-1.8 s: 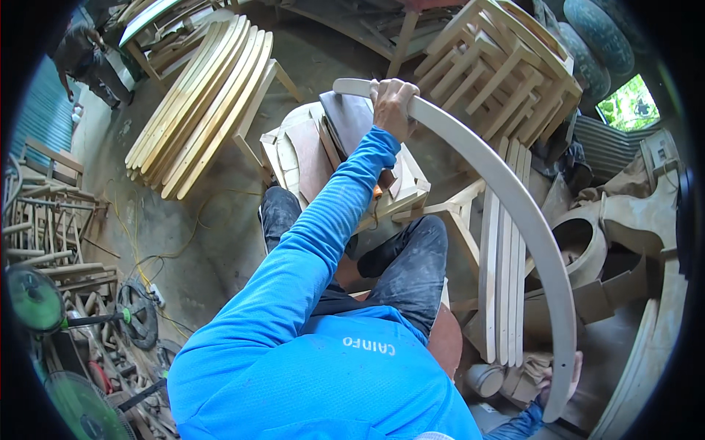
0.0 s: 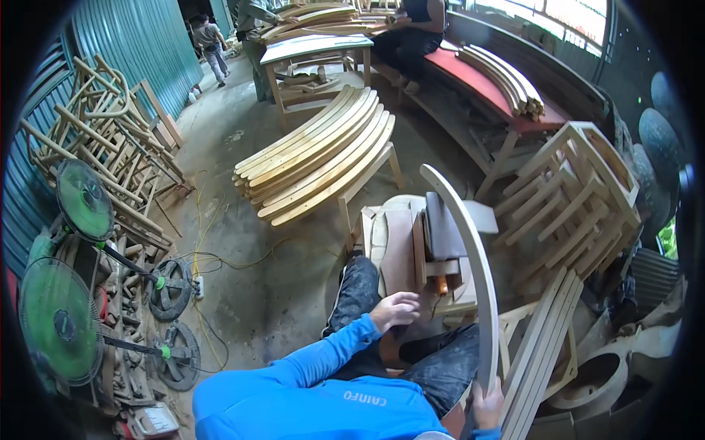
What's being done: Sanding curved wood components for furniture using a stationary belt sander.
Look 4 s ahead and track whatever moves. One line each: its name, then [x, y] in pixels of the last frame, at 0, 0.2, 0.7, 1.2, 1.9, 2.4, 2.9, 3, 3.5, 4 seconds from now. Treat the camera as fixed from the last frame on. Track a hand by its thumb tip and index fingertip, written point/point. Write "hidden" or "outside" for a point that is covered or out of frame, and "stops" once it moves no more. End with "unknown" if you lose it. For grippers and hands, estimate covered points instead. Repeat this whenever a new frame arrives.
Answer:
curved wooden slat: [480, 264] [464, 211] [452, 215] [458, 275] [464, 225] [486, 341] [508, 329] [508, 308] [447, 193] [486, 298]
left hand: [409, 309]/[415, 298] [392, 295]/[396, 288] [401, 308]/[402, 300] [408, 313]/[409, 306] [401, 310]/[404, 297] [476, 341]/[495, 332] [496, 333]/[511, 322] [496, 310]/[507, 299] [453, 276]/[458, 236] [472, 303]/[495, 276]
right hand: [477, 384]/[485, 375] [483, 288]/[493, 283] [482, 294]/[485, 270] [495, 412]/[504, 382] [484, 265]/[482, 239] [562, 437]/[578, 422] unknown

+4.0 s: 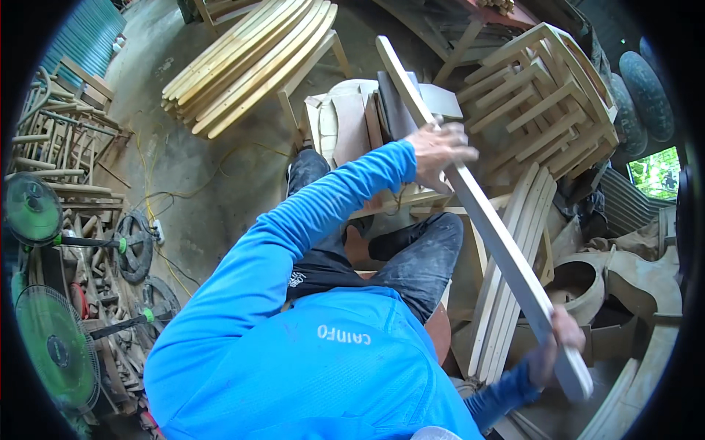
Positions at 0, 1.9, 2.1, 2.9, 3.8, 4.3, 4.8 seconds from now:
curved wooden slat: [463, 185] [500, 209] [485, 151] [478, 151] [472, 172] [528, 197] [537, 117]
left hand: [444, 191]/[468, 161] [501, 212]/[504, 197] [491, 166]/[491, 148] [470, 147]/[472, 138] [434, 147]/[458, 116] [500, 178]/[508, 166] [541, 142]/[540, 98]

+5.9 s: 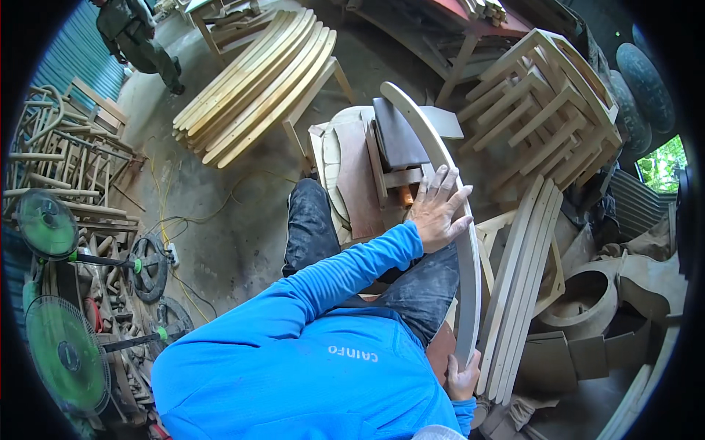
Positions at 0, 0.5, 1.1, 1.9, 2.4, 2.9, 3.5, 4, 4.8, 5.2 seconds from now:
curved wooden slat: [465, 220] [416, 121] [433, 168] [418, 112] [432, 159] [441, 216] [415, 108] [443, 211] [469, 230] [467, 214]
left hand: [465, 213]/[458, 176] [384, 183]/[362, 152] [405, 215]/[399, 184] [341, 206]/[348, 196] [380, 198]/[379, 182] [438, 202]/[442, 186] [437, 204]/[434, 173] [435, 222]/[457, 194] [460, 247]/[469, 237] [489, 222]/[468, 209]
right hand: [453, 355]/[466, 348] [432, 164]/[447, 157] [447, 257]/[449, 250] [432, 153]/[444, 148] [472, 272]/[475, 241] [507, 368]/[512, 340] [448, 144]/[442, 119] [515, 325]/[513, 295] [592, 348]/[584, 359] [610, 340]/[598, 351]

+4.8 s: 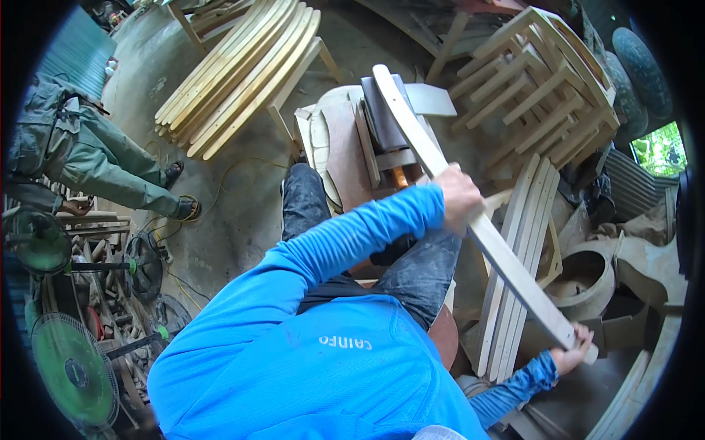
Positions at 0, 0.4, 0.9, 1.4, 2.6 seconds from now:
curved wooden slat: [468, 211] [466, 196] [390, 85] [465, 196] [371, 77]
left hand: [460, 230]/[469, 220] [490, 205]/[468, 190] [414, 85]/[405, 76] [466, 169]/[454, 169] [408, 103]/[405, 86]
right hand: [592, 334]/[585, 343] [610, 328]/[598, 338] [434, 141]/[447, 140] [583, 359]/[593, 346] [395, 144]/[395, 134]

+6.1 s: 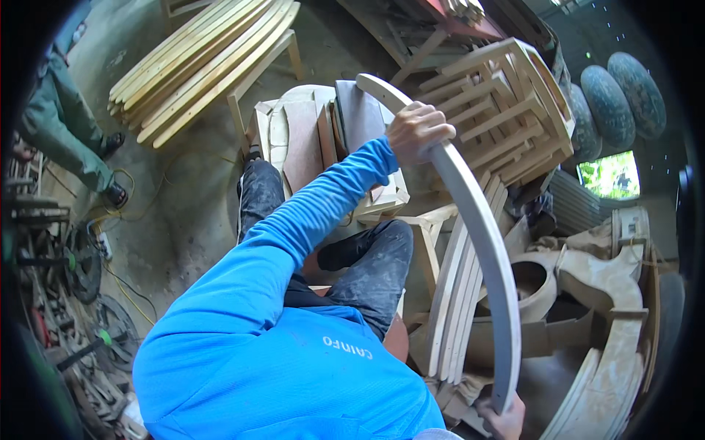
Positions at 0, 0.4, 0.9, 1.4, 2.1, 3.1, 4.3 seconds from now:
curved wooden slat: [471, 203] [404, 169] [398, 164] [398, 170] [390, 144] [430, 193] [335, 180]
left hand: [449, 150]/[453, 134] [393, 108]/[388, 82] [385, 108]/[375, 84] [394, 127]/[386, 101] [374, 89]/[366, 70] [420, 190]/[423, 176] [336, 125]/[328, 120]
right hand: [497, 411]/[508, 389] [422, 314]/[429, 306] [407, 289]/[412, 281] [402, 316]/[408, 311] [421, 269]/[423, 260] [411, 378]/[403, 363] [409, 321]/[415, 310]

